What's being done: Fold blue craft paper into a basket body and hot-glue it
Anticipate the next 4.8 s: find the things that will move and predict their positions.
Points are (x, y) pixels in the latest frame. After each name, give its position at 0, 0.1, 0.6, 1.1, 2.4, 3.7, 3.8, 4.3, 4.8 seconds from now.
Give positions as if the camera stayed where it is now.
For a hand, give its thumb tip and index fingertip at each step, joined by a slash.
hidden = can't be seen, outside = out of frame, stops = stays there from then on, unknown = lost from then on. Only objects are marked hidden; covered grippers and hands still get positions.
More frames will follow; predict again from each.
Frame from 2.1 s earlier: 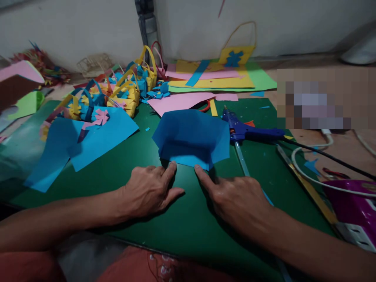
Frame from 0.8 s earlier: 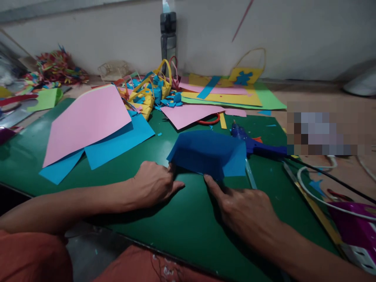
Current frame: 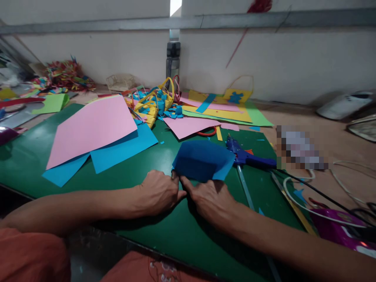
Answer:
folded blue paper basket body: (202, 161) (204, 160) (203, 163) (201, 161) (194, 153) (218, 160) (219, 161) (227, 152) (224, 149)
left hand: (186, 192)/(172, 181) (184, 190)/(171, 181) (184, 190)/(173, 178) (183, 190)/(170, 178) (193, 181)/(201, 176) (219, 171)/(218, 170) (218, 170)/(219, 168) (215, 182)/(213, 176) (210, 175)/(208, 172)
right hand: (198, 191)/(182, 177) (196, 191)/(182, 179) (209, 196)/(192, 179) (221, 202)/(202, 181) (219, 188)/(213, 194) (234, 178)/(236, 173) (235, 179)/(237, 171) (240, 179)/(240, 161) (237, 177)/(234, 171)

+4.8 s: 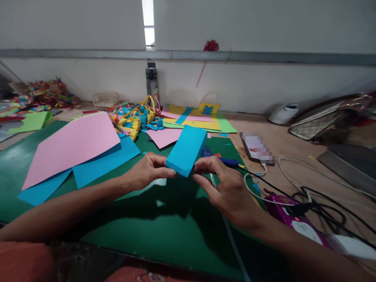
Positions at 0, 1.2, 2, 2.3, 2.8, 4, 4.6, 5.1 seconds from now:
folded blue paper basket body: (186, 152) (178, 159) (165, 157) (163, 159) (164, 160) (176, 163) stops
left hand: (177, 174)/(178, 173) (184, 187)/(183, 189) (170, 182)/(172, 178) (175, 184)/(169, 187) (176, 197)/(174, 186) (180, 215)/(181, 191) (174, 216)/(170, 188) (174, 218)/(168, 191)
right hand: (196, 173)/(193, 169) (184, 187)/(187, 187) (179, 212)/(183, 210) (179, 206)/(182, 203) (190, 201)/(183, 191) (188, 194)/(181, 189) (180, 197)/(175, 188) (169, 188)/(171, 189)

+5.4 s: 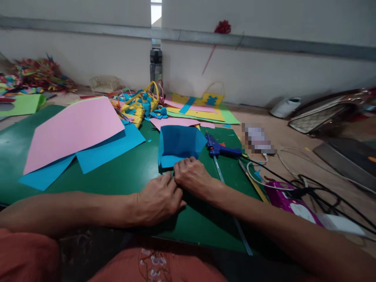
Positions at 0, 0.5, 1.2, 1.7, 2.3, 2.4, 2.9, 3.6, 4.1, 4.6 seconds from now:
folded blue paper basket body: (180, 146) (187, 145) (193, 153) (193, 149) (196, 147) (195, 147) (196, 150) (195, 156) stops
left hand: (186, 203)/(179, 190) (179, 154)/(176, 148) (180, 162)/(175, 170) (182, 167)/(172, 172) (182, 169)/(176, 168) (182, 168)/(176, 167) (181, 187)/(177, 186) (181, 196)/(174, 177) (179, 196)/(170, 186) (177, 149)/(178, 136)
right hand: (180, 169)/(181, 171) (201, 161)/(196, 166) (196, 165)/(199, 175) (193, 171)/(183, 172) (190, 175)/(187, 182) (191, 174)/(188, 182) (185, 171)/(182, 168) (183, 179)/(179, 175) (180, 178)/(176, 175) (180, 176)/(176, 175)

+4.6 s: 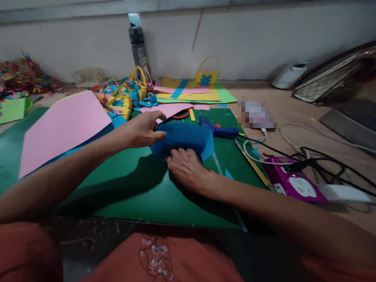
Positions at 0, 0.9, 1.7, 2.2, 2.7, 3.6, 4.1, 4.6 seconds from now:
folded blue paper basket body: (183, 141) (184, 138) (183, 139) (179, 127) (182, 127) (183, 128) (181, 132) (169, 136)
left hand: (164, 134)/(167, 122) (160, 136)/(172, 130) (153, 127)/(168, 114) (149, 118)/(153, 104) (173, 150)/(177, 138) (172, 153)/(176, 138) (160, 148)/(163, 131) (146, 171)/(149, 127)
right hand: (173, 163)/(170, 162) (173, 162)/(172, 167) (149, 172)/(166, 158) (165, 141)/(178, 155) (178, 138)/(187, 154) (166, 152)/(170, 153) (162, 156)/(165, 160) (158, 158)/(159, 163)

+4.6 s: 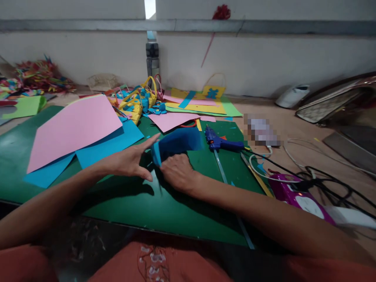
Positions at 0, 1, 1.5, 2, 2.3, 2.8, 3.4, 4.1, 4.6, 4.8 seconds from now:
folded blue paper basket body: (177, 144) (185, 158) (186, 154) (186, 155) (186, 155) (187, 155) (184, 147) (186, 150) stops
left hand: (153, 178)/(160, 134) (161, 154)/(160, 164) (158, 168)/(151, 172) (168, 195)/(165, 179) (169, 199)/(169, 176) (174, 205)/(165, 181) (183, 212)/(165, 187) (183, 221)/(170, 191) (183, 219)/(171, 188) (182, 216)/(169, 189)
right hand: (165, 165)/(165, 170) (167, 186)/(167, 176) (160, 182)/(168, 175) (169, 182)/(168, 173) (175, 184)/(170, 175) (173, 169)/(165, 169) (172, 164)/(171, 163) (171, 167)/(171, 167) (171, 166)/(171, 167) (170, 164)/(170, 165)

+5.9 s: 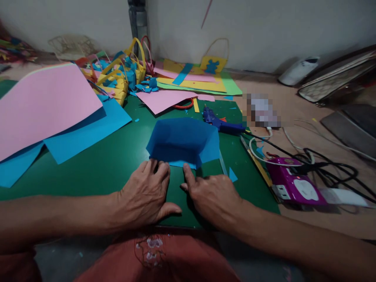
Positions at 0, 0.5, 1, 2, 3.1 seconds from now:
folded blue paper basket body: (182, 143) (181, 145) (181, 149) (182, 145) (185, 150)
left hand: (184, 214)/(166, 174) (186, 211)/(174, 167) (188, 208)/(175, 170) (193, 195)/(187, 169) unknown
right hand: (187, 185)/(183, 166) (192, 183)/(179, 164) (193, 178)/(194, 176) (210, 176)/(196, 169) (195, 169)/(196, 182)

